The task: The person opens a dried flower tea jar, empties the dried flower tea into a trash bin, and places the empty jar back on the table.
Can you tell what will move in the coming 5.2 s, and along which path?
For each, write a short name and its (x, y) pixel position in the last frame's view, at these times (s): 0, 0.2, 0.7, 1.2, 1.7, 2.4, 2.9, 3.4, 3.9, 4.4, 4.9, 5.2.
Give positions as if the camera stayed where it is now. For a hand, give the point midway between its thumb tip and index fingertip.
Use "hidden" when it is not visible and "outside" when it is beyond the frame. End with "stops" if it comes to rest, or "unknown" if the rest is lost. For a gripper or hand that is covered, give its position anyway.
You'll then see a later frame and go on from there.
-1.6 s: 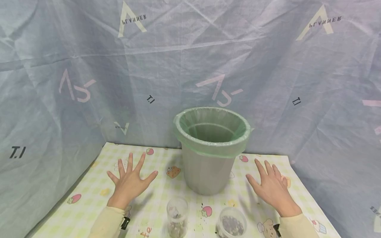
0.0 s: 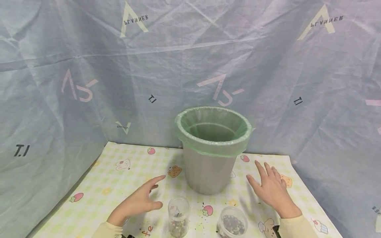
clear plastic jar of dried flower tea: (179, 219) (179, 219) (179, 219) (179, 219) (179, 213) (185, 184) (194, 176) (203, 179) (207, 181) (210, 185) stops
clear plastic screw lid: (179, 206) (179, 206) (179, 206) (179, 207) (182, 202) (192, 178) (204, 169) (217, 174) (221, 174) (224, 178) (224, 181) (224, 181)
left hand: (165, 189) (168, 199) (180, 215) (186, 224) (184, 221) (191, 191) (197, 181) (201, 184) (204, 189) (209, 192) (211, 198) (210, 199)

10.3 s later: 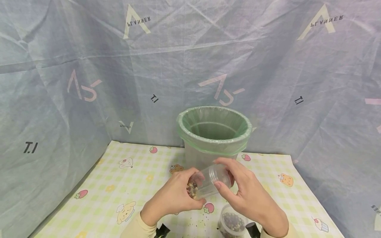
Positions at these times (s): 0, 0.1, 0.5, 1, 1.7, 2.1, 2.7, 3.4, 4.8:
right hand: (215, 173) (215, 173) (216, 176) (216, 179) (222, 184) (220, 183) (217, 170) (216, 174) (215, 185)

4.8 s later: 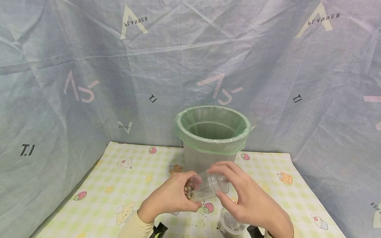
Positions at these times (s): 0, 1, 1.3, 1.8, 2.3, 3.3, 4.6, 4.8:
clear plastic jar of dried flower tea: (204, 186) (203, 187) (204, 187) (203, 186) (203, 186) (202, 185) (198, 181) (193, 177)
left hand: (202, 196) (202, 196) (202, 196) (202, 196) (202, 197) (201, 196) (198, 192) (194, 188)
right hand: (214, 185) (220, 192) (219, 191) (212, 175) (213, 173) (210, 178) (214, 179) (216, 176)

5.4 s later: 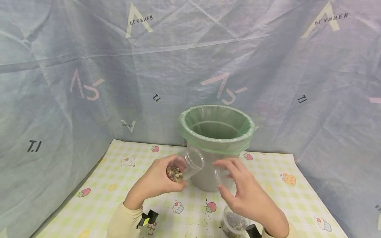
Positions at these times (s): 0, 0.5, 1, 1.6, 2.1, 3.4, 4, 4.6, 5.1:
clear plastic jar of dried flower tea: (185, 165) (181, 163) (177, 160) (173, 157) (171, 154) (163, 146) (160, 144) (157, 142) (157, 141)
clear plastic screw lid: (222, 177) (216, 182) (207, 189) (201, 197) (198, 203) (190, 222) (190, 227) stops
left hand: (187, 177) (184, 174) (180, 171) (176, 166) (175, 164) (171, 154) (169, 151) (167, 148) (167, 148)
right hand: (217, 176) (210, 184) (202, 191) (196, 199) (193, 205) (184, 225) (183, 232) (182, 234) (181, 235)

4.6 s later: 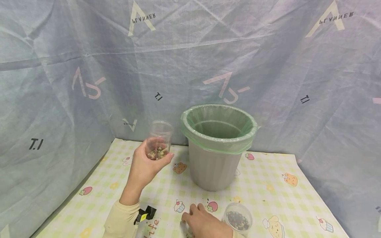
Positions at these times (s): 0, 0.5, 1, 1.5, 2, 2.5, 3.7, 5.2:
right hand: (183, 234) (183, 235) (183, 234) (185, 229) (188, 217) (197, 200) (240, 144) (237, 144)

